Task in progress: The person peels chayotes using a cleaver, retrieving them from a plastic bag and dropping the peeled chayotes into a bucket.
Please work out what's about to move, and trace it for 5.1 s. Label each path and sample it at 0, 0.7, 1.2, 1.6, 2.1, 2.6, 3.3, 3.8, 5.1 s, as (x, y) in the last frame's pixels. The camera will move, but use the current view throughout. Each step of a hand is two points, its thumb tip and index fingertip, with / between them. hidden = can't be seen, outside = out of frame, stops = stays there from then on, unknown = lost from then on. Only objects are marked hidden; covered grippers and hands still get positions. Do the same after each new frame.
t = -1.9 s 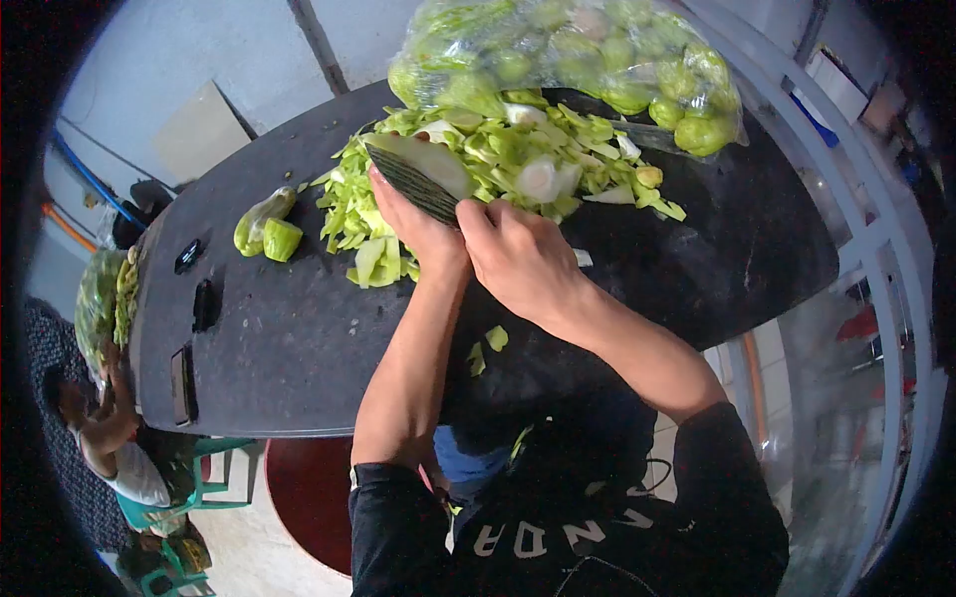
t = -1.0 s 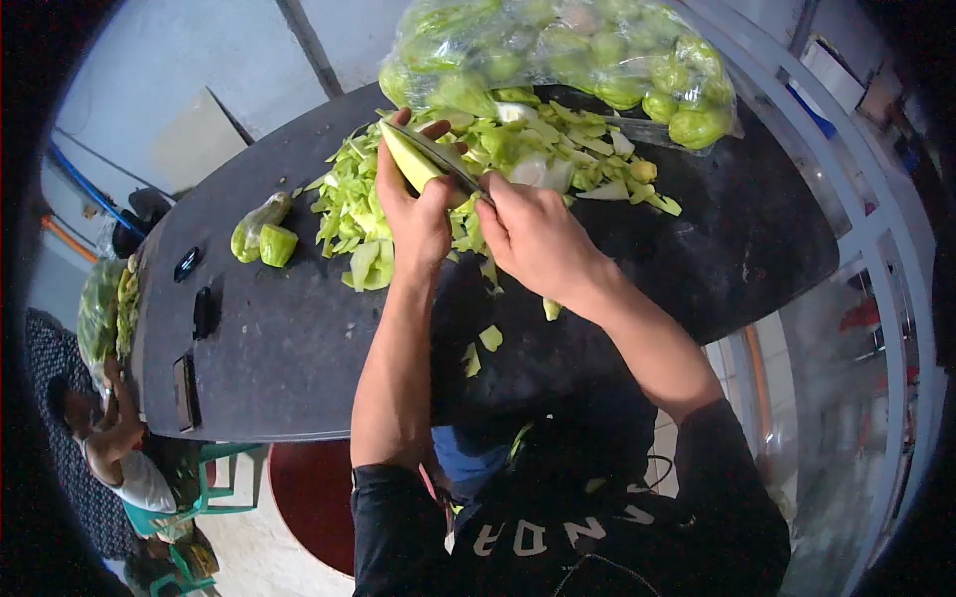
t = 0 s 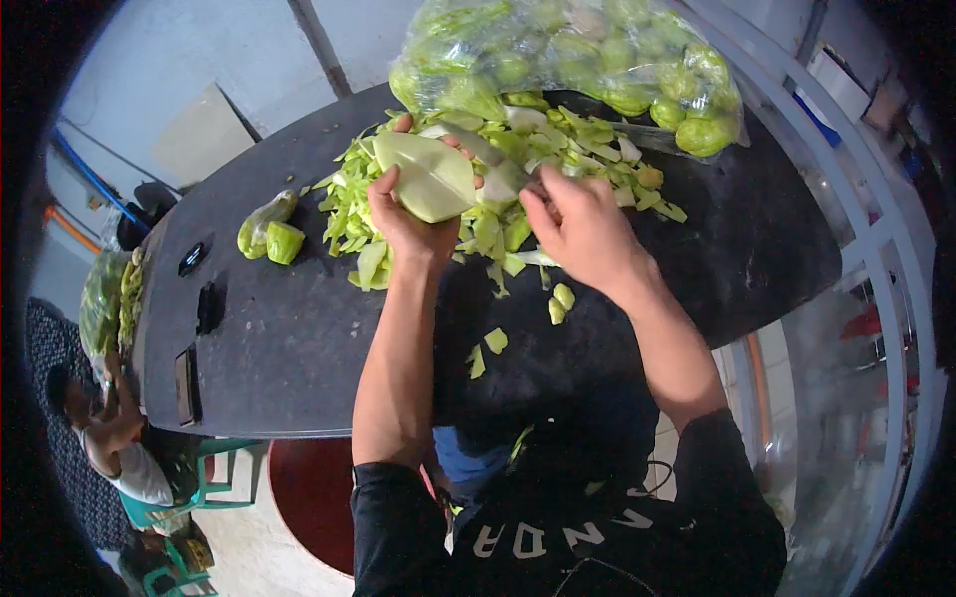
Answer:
cleaver with wooden handle: (500, 164) (495, 198) (502, 188) (507, 183) (532, 157) (523, 167) (537, 161) (576, 138) (715, 103)
pale peeled chayote: (426, 175) (412, 183) (440, 191) (447, 165) (421, 175) (422, 176) (407, 159) (359, 245) hidden
left hand: (391, 168)/(409, 118) (371, 173)/(418, 112) (400, 156)/(454, 129) (453, 144)/(452, 122) (344, 159)/(414, 115) (327, 180)/(411, 127) (469, 165)/(412, 136) (363, 256)/(345, 214) (473, 353)/(474, 315)
right hand: (527, 197)/(540, 198) (517, 211)/(540, 227) (519, 206)/(539, 216) (522, 195)/(548, 213) (550, 177)/(567, 193) (543, 188)/(561, 201) (551, 178)/(566, 191) (588, 159)/(602, 173) (731, 105)/(731, 115)

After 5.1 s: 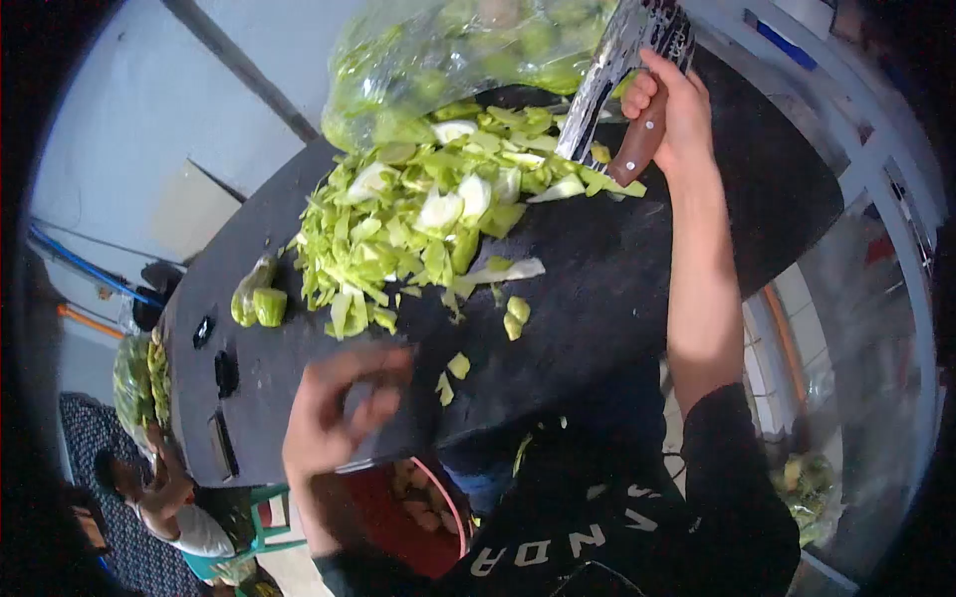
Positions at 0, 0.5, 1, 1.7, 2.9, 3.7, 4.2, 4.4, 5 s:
cleaver with wooden handle: (624, 57) (669, 60) (680, 49) (631, 64) (528, 49) outside outside outside outside
clear plastic bag of chayotes: (478, 57) (507, 39) (514, 36) (514, 41) (459, 58) (497, 44) (490, 53) (487, 51) (495, 50)
left hand: (397, 400)/(398, 362) (434, 80)/(438, 34) (435, 69)/(435, 66) (438, 81)/(437, 77) (459, 113)/(469, 106) (372, 51)/(376, 67) (344, 55)/(349, 71) (337, 56)/(346, 70) (313, 68)/(322, 82)
right hand: (643, 53)/(648, 65) (664, 62)/(669, 74) (672, 64)/(676, 73) (622, 82)/(633, 95) (498, 16)/(519, 23) (519, 22)/outside (488, 9)/outside outside outside

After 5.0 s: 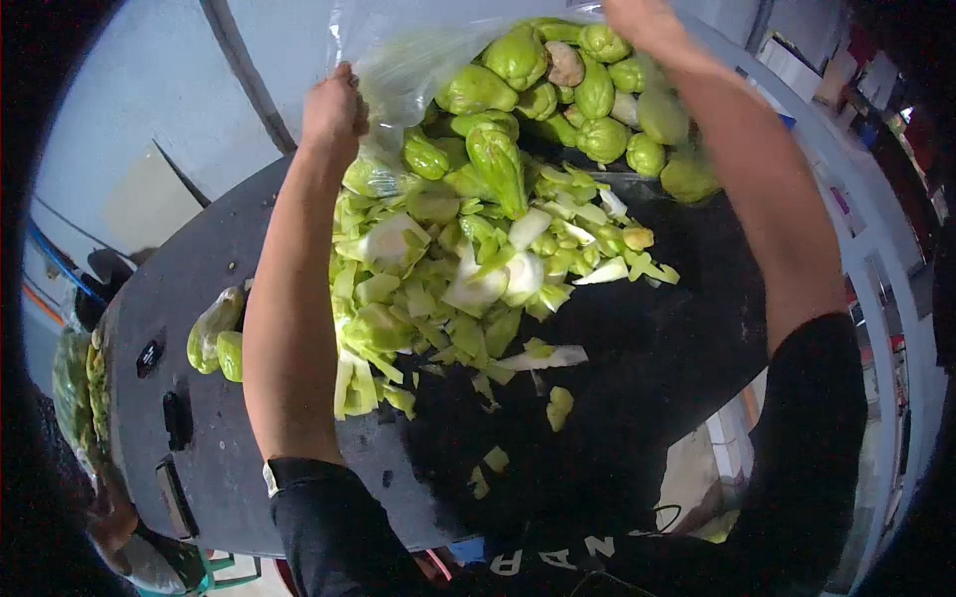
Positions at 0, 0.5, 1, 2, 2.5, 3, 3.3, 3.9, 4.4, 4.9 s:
cleaver with wooden handle: (665, 10) (753, 29) (688, 114) (440, 370) (495, 246) (410, 421) (445, 291) (409, 391) (415, 398) (567, 248)
green chayote: hidden hidden (505, 146) (380, 263) (318, 333) (383, 322) (380, 352) (376, 312) (398, 314) (376, 340)
left hand: (346, 60)/(354, 82) (343, 85)/(320, 97) (458, 146)/(476, 111) (462, 341)/(421, 299) (271, 316)/(336, 285) (419, 364)/(368, 290) (416, 371)/(379, 310) (405, 361)/(339, 305) (439, 364)/(364, 308) (333, 316)/(391, 314)
right hand: outside (754, 49)/(765, 16) (675, 162)/(692, 134) (543, 368)/(505, 353) (499, 270)/(504, 252) (491, 405)/(448, 401) (501, 313)/(506, 307) (489, 382)/(470, 371) (487, 381)/(469, 371) (552, 267)/(562, 250)

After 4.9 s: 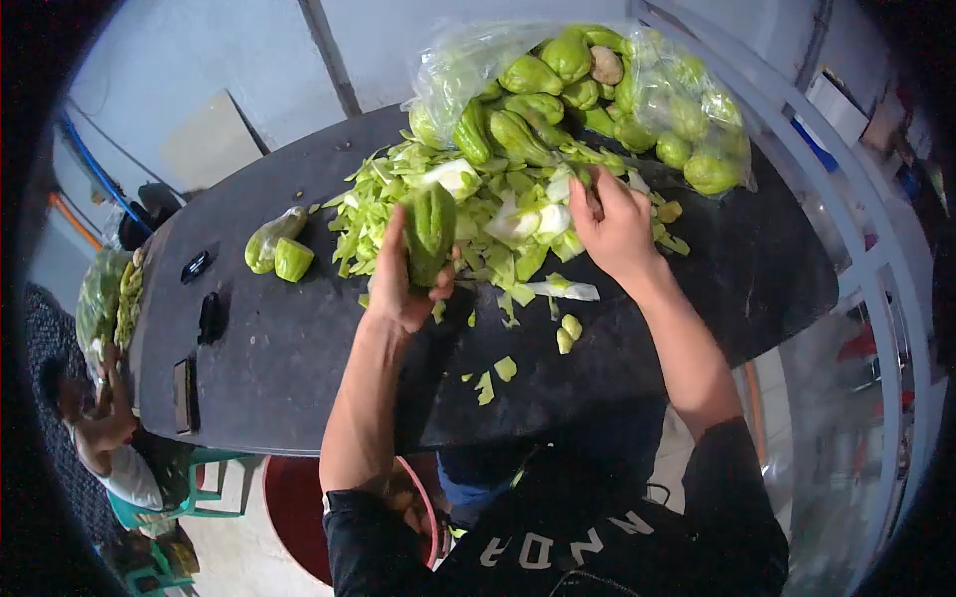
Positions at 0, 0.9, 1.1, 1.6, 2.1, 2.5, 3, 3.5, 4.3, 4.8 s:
cleaver with wooden handle: (584, 179) (414, 311) (414, 310) (443, 291) (462, 252) (469, 254) (470, 252) (464, 264) (461, 274) (469, 268)
green chayote: (429, 233) (413, 243) (418, 243) (422, 240) (416, 264) (424, 267) (430, 266) (410, 248) stops
left hand: (401, 204)/(444, 218) (377, 219)/(427, 209) (380, 222)/(430, 212) (378, 217)/(435, 209) (382, 213)/(426, 204) (389, 214)/(432, 205) (390, 217)/(433, 210) (373, 220)/(422, 211) (373, 223)/(424, 215) (383, 229)/(430, 215)
right hand: (571, 192)/(580, 181) (468, 294)/(453, 285) (473, 294)/(460, 286) (506, 285)/(494, 269) (521, 262)/(512, 246) (523, 264)/(515, 250) (522, 260)/(518, 249) (517, 266)/(505, 250) (516, 277)/(502, 263) (514, 275)/(501, 262)

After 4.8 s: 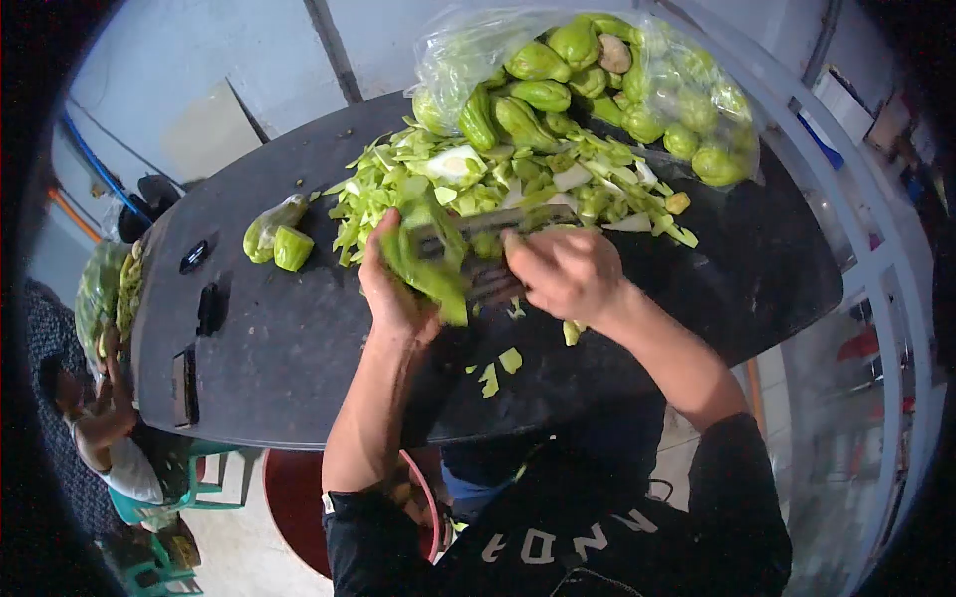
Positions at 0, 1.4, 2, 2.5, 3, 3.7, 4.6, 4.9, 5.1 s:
cleaver with wooden handle: (475, 257) (477, 252) (482, 230) (462, 272) (489, 227) (456, 284) (501, 191) (459, 281) (450, 298)
green chayote: (420, 236) (439, 216) (444, 253) (434, 223) (450, 257) (425, 228) (445, 238) (429, 232) (432, 235)
left hand: (386, 216)/(435, 202) (410, 199)/(455, 192) (411, 214)/(450, 196) (401, 215)/(450, 205) (413, 216)/(456, 202) (387, 218)/(432, 204) (407, 210)/(449, 190) (394, 214)/(433, 204) (398, 210)/(433, 201)
right hand: (522, 265)/(509, 251) (530, 265)/(515, 231) (521, 249)/(516, 228) (516, 280)/(502, 255) (528, 242)/(522, 228) (508, 281)/(493, 262) (547, 221)/(548, 206) (520, 274)/(510, 258) (508, 289)/(497, 273)

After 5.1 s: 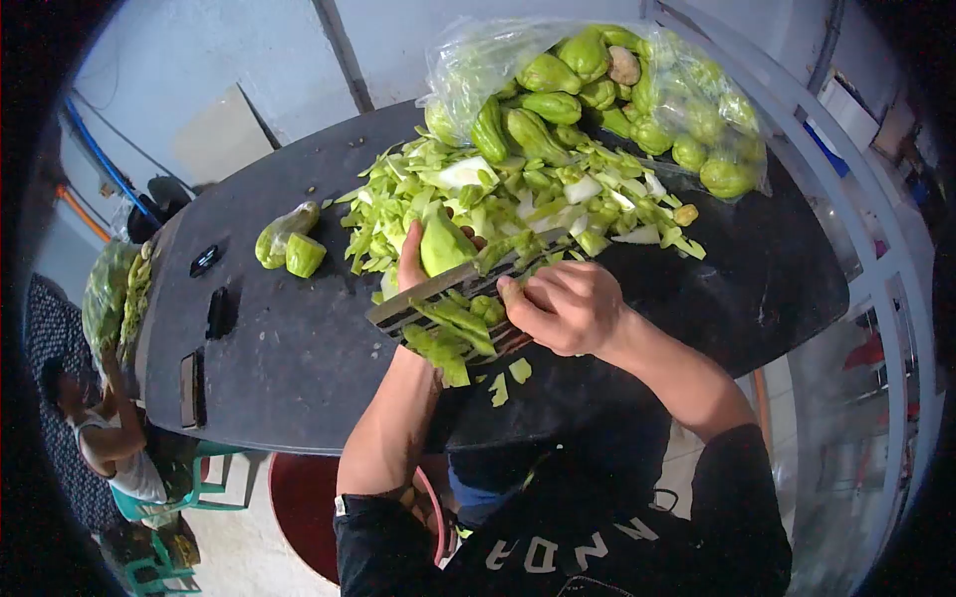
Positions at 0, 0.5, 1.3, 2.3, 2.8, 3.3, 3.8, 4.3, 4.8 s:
cleaver with wooden handle: (463, 309) (481, 275) (505, 220) (468, 295) (474, 293) (513, 213) (462, 315) (461, 319) (481, 278)
green chayote: (445, 246) (442, 241) (459, 260) (427, 247) (432, 243) (446, 258) (429, 252) (431, 252) (432, 242)
left hand: (411, 221)/(446, 213) (410, 225)/(451, 209) (426, 224)/(469, 213) (392, 229)/(436, 219) (392, 229)/(444, 216) (409, 227)/(451, 209) (395, 230)/(444, 222) (400, 234)/(449, 227) (394, 229)/(453, 218)
right hand: (520, 301)/(509, 285) (538, 293)/(520, 260) (558, 235)/(552, 227) (527, 290)/(515, 275) (531, 289)/(520, 273) (557, 242)/(559, 228) (514, 301)/(497, 287) (512, 303)/(490, 294) (530, 282)/(520, 267)

